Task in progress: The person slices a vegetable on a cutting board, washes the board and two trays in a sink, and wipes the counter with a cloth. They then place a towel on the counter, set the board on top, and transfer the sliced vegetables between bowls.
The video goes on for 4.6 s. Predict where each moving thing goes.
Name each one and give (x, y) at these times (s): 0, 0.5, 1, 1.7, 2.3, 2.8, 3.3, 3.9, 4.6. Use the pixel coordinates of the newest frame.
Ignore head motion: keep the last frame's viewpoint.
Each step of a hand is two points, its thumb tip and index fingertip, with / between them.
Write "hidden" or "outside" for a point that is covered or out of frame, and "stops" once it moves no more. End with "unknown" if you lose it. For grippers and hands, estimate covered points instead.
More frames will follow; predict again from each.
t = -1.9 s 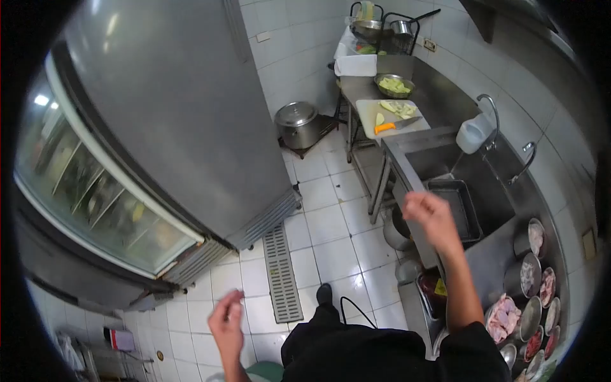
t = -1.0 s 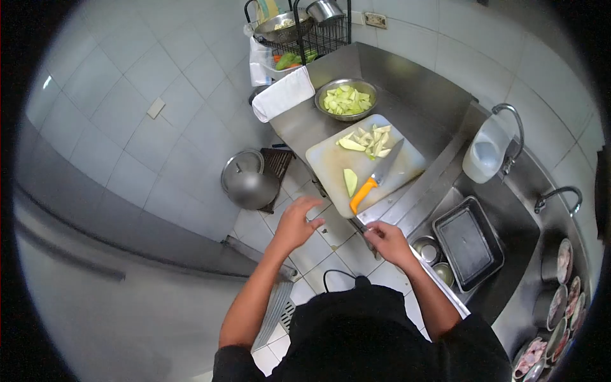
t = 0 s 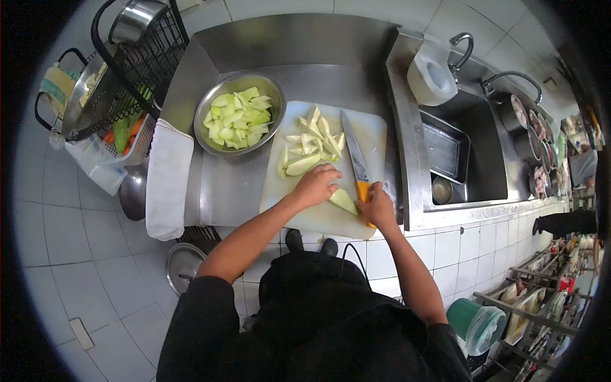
orange-handled kitchen knife: (358, 168) (374, 193) (366, 218) (362, 231) (359, 228) (359, 228) (363, 225) (362, 215) (357, 226)
pale green vegetable wedge: (344, 201) (343, 204) (334, 191) (338, 191) (337, 191) (337, 191) (332, 188) stops
left hand: (335, 187)/(339, 179) (333, 203)/(340, 196) (327, 192)/(330, 186) (332, 192)/(333, 187) (330, 192)/(333, 188) (329, 191)/(330, 188) (327, 189)/(328, 186) stops
right hand: (357, 203)/(373, 188) (385, 227)/(389, 222) (378, 259)/(383, 246) (374, 265)/(378, 258) (373, 263)/(377, 257) (372, 260)/(375, 254) (370, 253)/(375, 248) (373, 245)/(378, 241) (370, 258)/(374, 255)

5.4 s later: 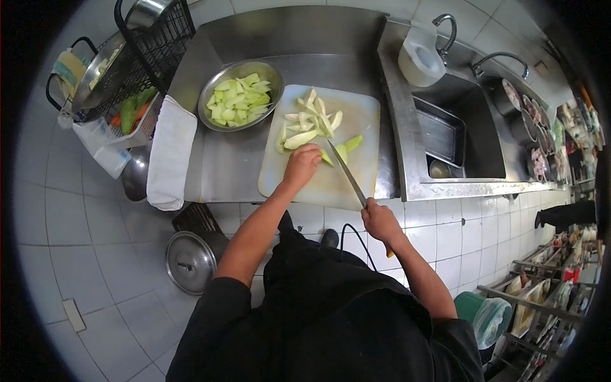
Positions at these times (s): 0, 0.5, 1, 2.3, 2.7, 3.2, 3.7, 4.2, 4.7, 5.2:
orange-handled kitchen knife: (355, 187) (352, 192) (351, 190) (383, 196) (367, 198) (352, 187) (385, 185) (388, 217) (377, 210) (378, 209)
pale green vegetable wedge: (325, 157) (324, 156) (324, 156) (332, 145) hidden hidden hidden hidden hidden hidden
thin green vegetable slice: (353, 143) (353, 143) (353, 143) (353, 143) (353, 143) (353, 143) (353, 143) (352, 139) (285, 102) hidden
left hand: (319, 158)/(321, 154) (317, 158)/(320, 154) (317, 158)/(319, 153) (337, 153)/(323, 140) (358, 151)/(342, 133) (312, 133)/(306, 128) (299, 108)/(291, 96) (342, 140)/(344, 137) (291, 113)/(283, 111) (295, 145)/(293, 135)
right hand: (364, 210)/(370, 207) (368, 220)/(371, 214) (368, 218)/(369, 210) (384, 211)/(383, 216) (370, 215)/(370, 217) (361, 210)/(365, 212) (386, 207)/(388, 211) (387, 239)/(388, 243) (380, 230)/(381, 235) (383, 225)/(384, 232)

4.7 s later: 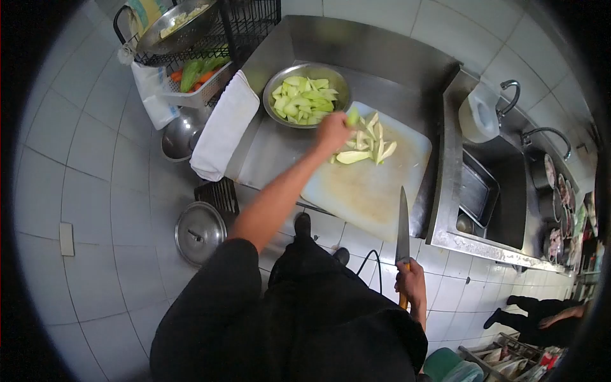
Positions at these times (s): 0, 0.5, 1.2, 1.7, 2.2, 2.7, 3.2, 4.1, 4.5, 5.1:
orange-handled kitchen knife: (403, 244) (403, 244) (398, 240) (392, 234) (387, 233) (386, 231) (380, 231) (375, 230) stops
long pale green vegetable wedge: (353, 157) (357, 156) (371, 183) (368, 184) (368, 184) (367, 184) (369, 184) (367, 184) (367, 181) (372, 180)
left hand: (355, 130)/(348, 125) (347, 160)/(348, 151) (359, 185)/(363, 180) (358, 185)/(362, 182) (358, 185)/(361, 182) (355, 184)/(355, 183) (355, 182)/(356, 182) (351, 184)/(352, 183) (350, 185)/(351, 183) (365, 183)/(370, 171)
right hand: (399, 264)/(399, 268) (403, 260)/(402, 266) (400, 257)/(401, 266) (395, 252)/(393, 259) (390, 250)/(390, 258) (389, 249)/(388, 256) (382, 247)/(380, 255) (377, 246)/(376, 253) stops

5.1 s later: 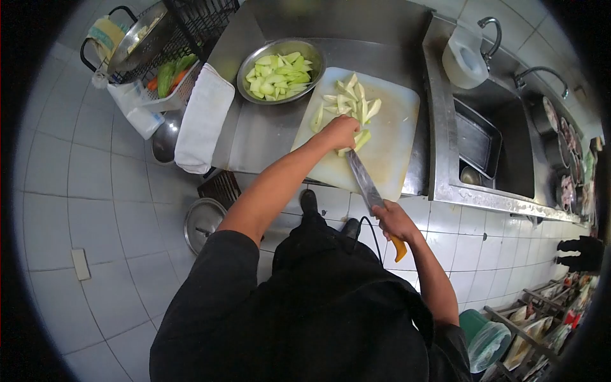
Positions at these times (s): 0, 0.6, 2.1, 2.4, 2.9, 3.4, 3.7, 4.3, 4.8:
orange-handled kitchen knife: (369, 193) (366, 192) (397, 204) (405, 214) (404, 214) (407, 208) (396, 202) (391, 201) (387, 195)
long pale green vegetable wedge: (359, 141) (363, 145) (357, 143) (357, 143) (357, 143) (365, 152) stops
left hand: (352, 146)/(356, 132) (352, 143)/(352, 139) (274, 68)/(267, 68) (295, 64)/(292, 64) (358, 123)/(349, 111) (355, 150)/(361, 146) (354, 154)/(359, 151) (351, 155)/(359, 153) (348, 156)/(358, 153)
right hand: (375, 207)/(377, 215) (368, 202)/(368, 208) (400, 222)/(401, 232) (405, 232)/(405, 240) (403, 234)/(403, 238) (413, 237)/(415, 226) (408, 236)/(411, 224) (405, 234)/(406, 226) (404, 225)/(404, 221)

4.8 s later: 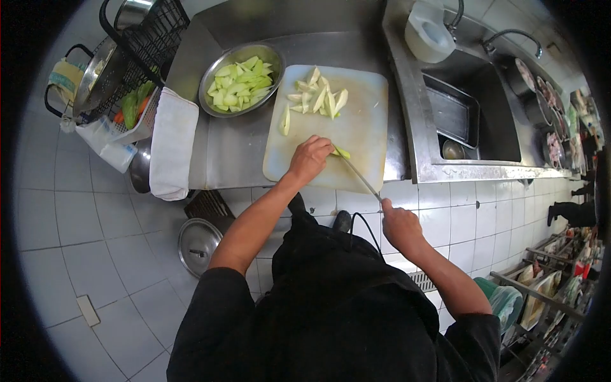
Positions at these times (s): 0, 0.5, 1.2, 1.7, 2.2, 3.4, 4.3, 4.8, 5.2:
orange-handled kitchen knife: (368, 187) (366, 187) (362, 188) (363, 184) (365, 188) (358, 175) (392, 193) (386, 198) (360, 192)
long pale green vegetable wedge: (338, 152) (332, 153) (335, 152) (327, 150) (330, 149) (328, 142) (325, 143) (320, 146) (314, 151)
left hand: (322, 155)/(331, 149) (320, 154)/(326, 151) (323, 152)/(328, 150) (316, 151)/(320, 146) (319, 151)/(324, 147) (319, 144)/(326, 139) (326, 138)/(326, 134) (315, 147)/(319, 142) (308, 157)/(308, 150)
right hand: (391, 215)/(390, 210) (384, 217)/(385, 205) (380, 218)/(380, 210) (374, 205)/(376, 198) (384, 216)/(385, 208) (373, 198)/(374, 189) (397, 214)/(395, 215) (392, 220)/(389, 222) (376, 213)/(377, 210)

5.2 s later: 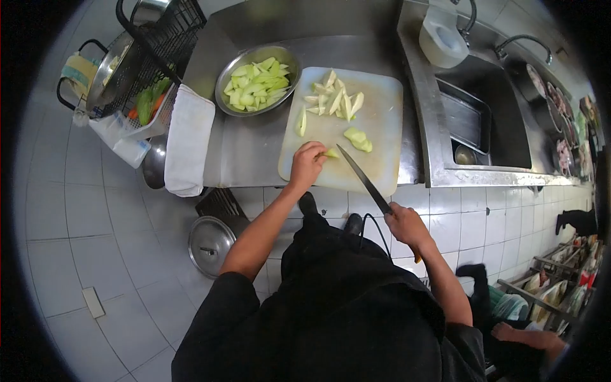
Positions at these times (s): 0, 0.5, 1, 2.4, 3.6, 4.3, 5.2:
orange-handled kitchen knife: (374, 194) (391, 196) (392, 198) (392, 180) (347, 53) stops
handful of green vegetable slices: (358, 139) (358, 139) (366, 142) (282, 84) hidden hidden hidden
left hand: (324, 158)/(324, 151) (332, 155)/(331, 147) (371, 152)/(364, 136) (294, 87)/(290, 82) (277, 187)/(274, 185) (272, 137)/(262, 143) (253, 117)/(259, 113)
right hand: (390, 216)/(390, 213) (400, 218)/(400, 220) (395, 213)/(393, 215) (400, 203)/(400, 207) (364, 63)/(364, 57) (361, 74)/(362, 68) (357, 125)/(358, 122)

